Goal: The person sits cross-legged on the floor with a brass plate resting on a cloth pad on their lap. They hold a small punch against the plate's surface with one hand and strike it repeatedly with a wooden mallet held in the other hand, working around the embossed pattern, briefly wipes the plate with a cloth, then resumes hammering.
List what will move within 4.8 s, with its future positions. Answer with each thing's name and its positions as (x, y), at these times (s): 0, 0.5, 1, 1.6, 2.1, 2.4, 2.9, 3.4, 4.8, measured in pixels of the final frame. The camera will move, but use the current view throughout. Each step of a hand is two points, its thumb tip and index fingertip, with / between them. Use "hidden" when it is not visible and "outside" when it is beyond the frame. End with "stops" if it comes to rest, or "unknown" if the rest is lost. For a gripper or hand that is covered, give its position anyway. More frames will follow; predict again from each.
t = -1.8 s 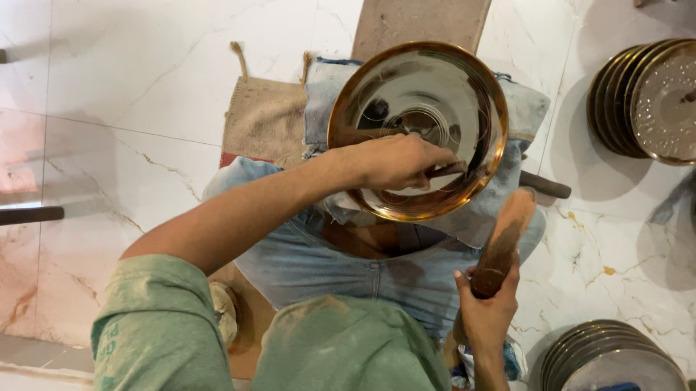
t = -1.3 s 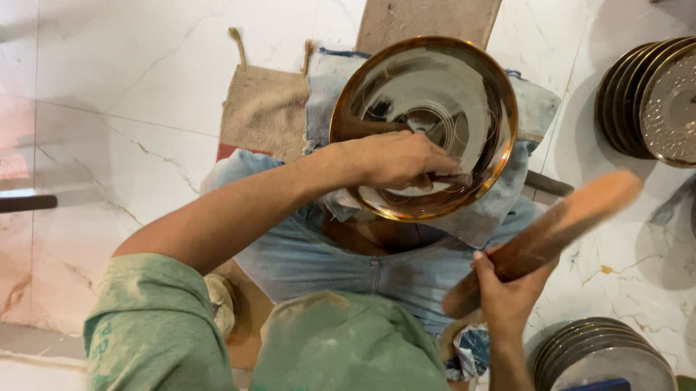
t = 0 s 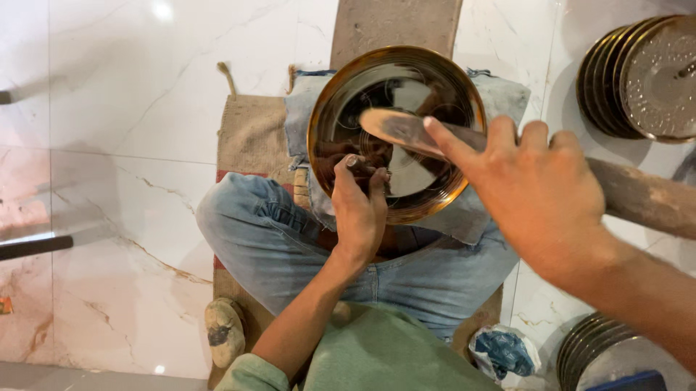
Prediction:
wooden mallet: (544, 168) (521, 173) (509, 152) (489, 240) (513, 236) (471, 155) (607, 277) (555, 186) (492, 209)
small metal punch: (361, 168) (380, 162) (398, 155) (429, 196) (360, 124) (358, 148) (441, 154) (441, 158) (440, 169)
left hand: (380, 171)/(361, 159) (385, 172)/(371, 162) (403, 174)/(405, 149) (421, 208)/(448, 194) (379, 140)/(367, 108) (382, 157)/(367, 132) (421, 171)/(452, 142) (425, 174)/(452, 149) (421, 184)/(455, 163)
right hand: (504, 159)/(427, 113) (483, 168)/(404, 115) (544, 199)/(501, 135) (488, 269)/(537, 243) (461, 255)/(518, 228) (452, 197)/(508, 157) (506, 243)/(586, 213) (513, 215)/(554, 170) (486, 238)/(528, 213)

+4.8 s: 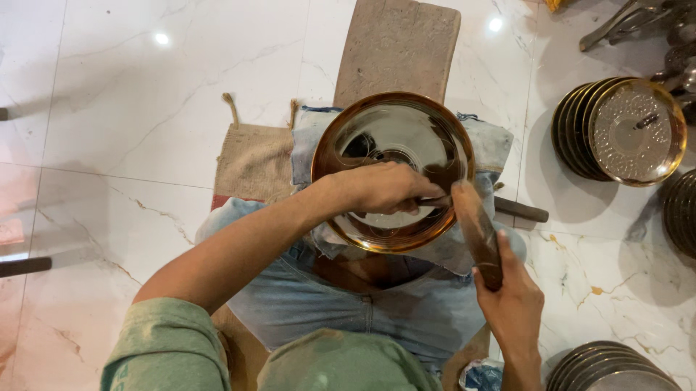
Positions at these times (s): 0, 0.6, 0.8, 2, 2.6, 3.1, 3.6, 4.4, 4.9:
wooden mallet: (481, 241) (462, 177) (485, 191) (493, 259) (527, 213) (482, 181) (511, 212) (494, 244) (498, 214)
small metal punch: (434, 202) (371, 180) (368, 191) (424, 188) (415, 187) (360, 187) (391, 191) (406, 184) (405, 185)
left hand: (416, 215)/(448, 197) (384, 191)/(374, 174) (382, 193)/(369, 184) (409, 208)/(436, 182) (404, 202)/(424, 182) (375, 193)/(364, 183) (397, 201)/(400, 178) (400, 203)/(416, 170) (397, 200)/(413, 175)
right hand: (475, 269)/(514, 245) (490, 212)/(443, 148) (481, 201)/(413, 149) (464, 286)/(521, 255) (491, 247)/(515, 207) (486, 197)/(418, 147) (507, 226)/(487, 166) (474, 273)/(528, 236) (501, 236)/(503, 183)

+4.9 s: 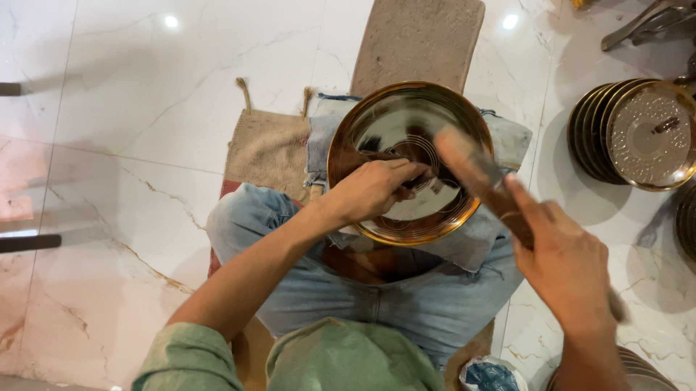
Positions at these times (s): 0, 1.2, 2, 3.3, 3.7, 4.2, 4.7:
wooden mallet: (511, 212) (518, 193) (483, 266) (537, 237) (500, 257) (501, 267) (501, 259)
small metal punch: (419, 178) (380, 179) (438, 192) (358, 194) (265, 205) (311, 217) (406, 201)
left hand: (410, 193)/(427, 169) (392, 194)/(385, 183) (422, 211)/(439, 193) (372, 195)/(358, 191) (279, 202)/(261, 194) (331, 217)/(312, 205) (424, 208)/(403, 187)
right hand: (513, 234)/(519, 180) (509, 203)/(456, 147) (467, 294)/(507, 259) (490, 218)/(410, 174) (467, 276)/(517, 235) (472, 273)/(517, 243) (478, 264)/(503, 241)

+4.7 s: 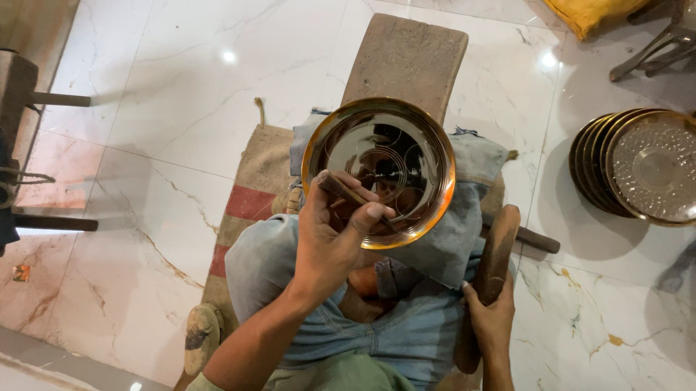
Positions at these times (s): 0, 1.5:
wooden mallet: (489, 282) (478, 347)
small metal punch: (357, 199) (414, 254)
left hand: (372, 206)/(356, 186) (391, 254)/(420, 256)
right hand: (465, 285)/(493, 264) (446, 352)/(477, 339)

